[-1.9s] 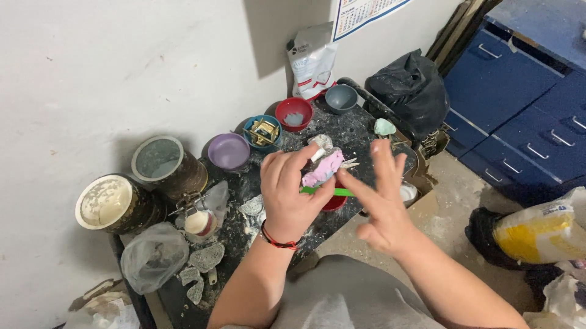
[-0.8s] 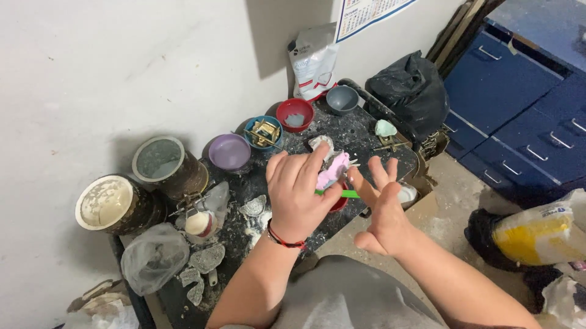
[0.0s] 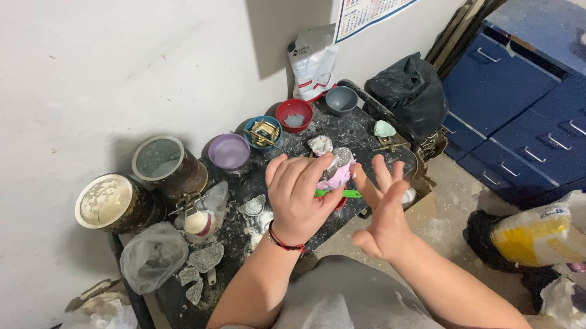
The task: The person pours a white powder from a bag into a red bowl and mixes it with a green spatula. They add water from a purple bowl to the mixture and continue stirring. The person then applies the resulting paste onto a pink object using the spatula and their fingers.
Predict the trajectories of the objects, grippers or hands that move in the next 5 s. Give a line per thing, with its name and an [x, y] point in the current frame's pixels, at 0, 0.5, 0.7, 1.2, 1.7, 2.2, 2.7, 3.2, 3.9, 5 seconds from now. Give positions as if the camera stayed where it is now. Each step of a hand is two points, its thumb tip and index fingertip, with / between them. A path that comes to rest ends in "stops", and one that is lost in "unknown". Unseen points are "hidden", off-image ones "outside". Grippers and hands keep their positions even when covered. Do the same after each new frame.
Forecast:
metal dental tray with pink impression: [336, 170] [318, 167] [323, 172] [326, 178] [337, 185] [354, 195] [335, 179] [319, 186] [314, 181] [322, 180]
left hand: [340, 174]/[330, 156] [319, 168]/[308, 145] [327, 173]/[317, 153] [327, 176]/[329, 162] [327, 183]/[337, 167] [332, 187]/[356, 171] [332, 188]/[333, 151] [318, 200]/[303, 158] [303, 194]/[285, 160] [331, 186]/[297, 163]
right hand: [353, 244]/[401, 180] [398, 200]/[428, 145] [393, 211]/[417, 155] [390, 217]/[412, 159] [399, 209]/[424, 156] [409, 206]/[434, 156] [394, 205]/[425, 160] [379, 207]/[403, 164] [369, 240]/[392, 165] [424, 201]/[404, 146]

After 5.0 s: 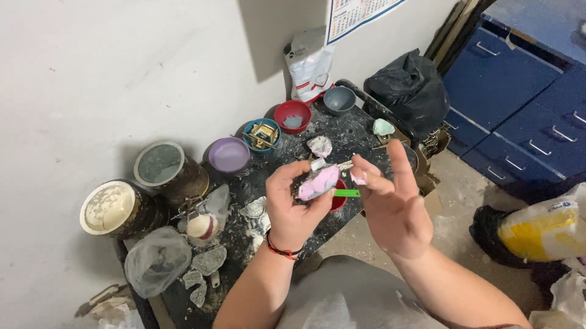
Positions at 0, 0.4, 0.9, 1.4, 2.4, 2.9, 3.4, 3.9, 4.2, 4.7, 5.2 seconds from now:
metal dental tray with pink impression: [318, 182] [329, 185] [321, 182] [326, 186] [327, 185] [322, 178] [328, 180] [329, 176] [324, 176] [327, 184] [328, 182]
left hand: [328, 187]/[293, 166] [334, 183]/[315, 172] [329, 179]/[303, 166] [335, 186]/[301, 178] [335, 179]/[317, 174] [334, 178]/[313, 163] [334, 178]/[320, 164] [335, 178]/[319, 157] [333, 178]/[312, 157] [325, 190]/[310, 164] [341, 181]/[310, 166]
right hand: [419, 200]/[397, 145] [341, 262]/[379, 188] [377, 243]/[402, 175] [374, 261]/[404, 191] [362, 255]/[395, 179] [330, 256]/[352, 200] [355, 248]/[396, 180] [332, 261]/[360, 203] [350, 262]/[387, 207] [337, 265]/[332, 237] [332, 262]/[360, 197]

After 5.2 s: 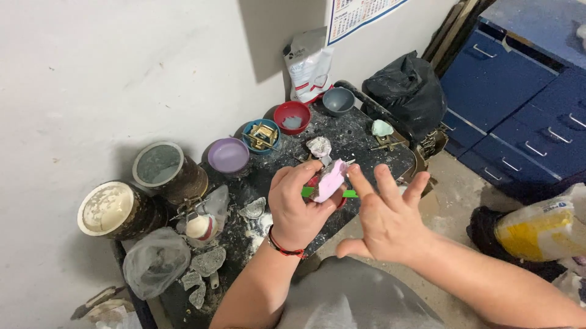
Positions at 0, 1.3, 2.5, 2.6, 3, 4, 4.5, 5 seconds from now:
metal dental tray with pink impression: [330, 180] [321, 176] [290, 167] [288, 168] [282, 170] stops
left hand: [342, 179]/[312, 163] [330, 177]/[306, 162] [287, 170]/[294, 159] [286, 172]/[292, 163] [279, 183]/[286, 174] [341, 212]/[344, 172] [343, 222]/[338, 169] [333, 220]/[311, 175]
right hand: [333, 259]/[362, 194] [378, 244]/[398, 164] [343, 212]/[327, 198] [345, 213]/[330, 201] [342, 215]/[336, 200] [357, 227]/[348, 226] [357, 200]/[345, 186] [361, 212]/[364, 209]

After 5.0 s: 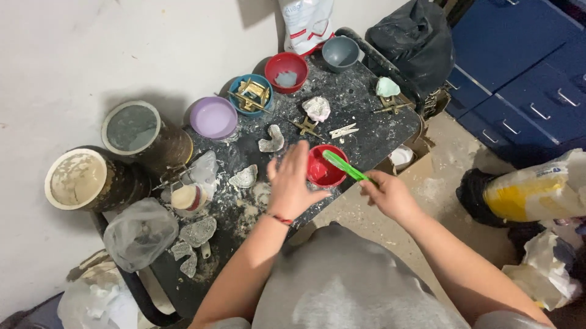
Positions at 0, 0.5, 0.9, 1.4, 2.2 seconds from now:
green spatula: [348, 168] [355, 180] [366, 176] [371, 182] [355, 160]
left hand: [331, 193]/[308, 144] [342, 179]/[337, 135] [347, 192]/[337, 140] [344, 178]/[339, 135] [285, 169]/[299, 149]
right hand: [360, 182]/[363, 178] [384, 197]/[367, 181] [382, 192]/[377, 189] [383, 182]/[387, 199] [350, 173]/[344, 173]

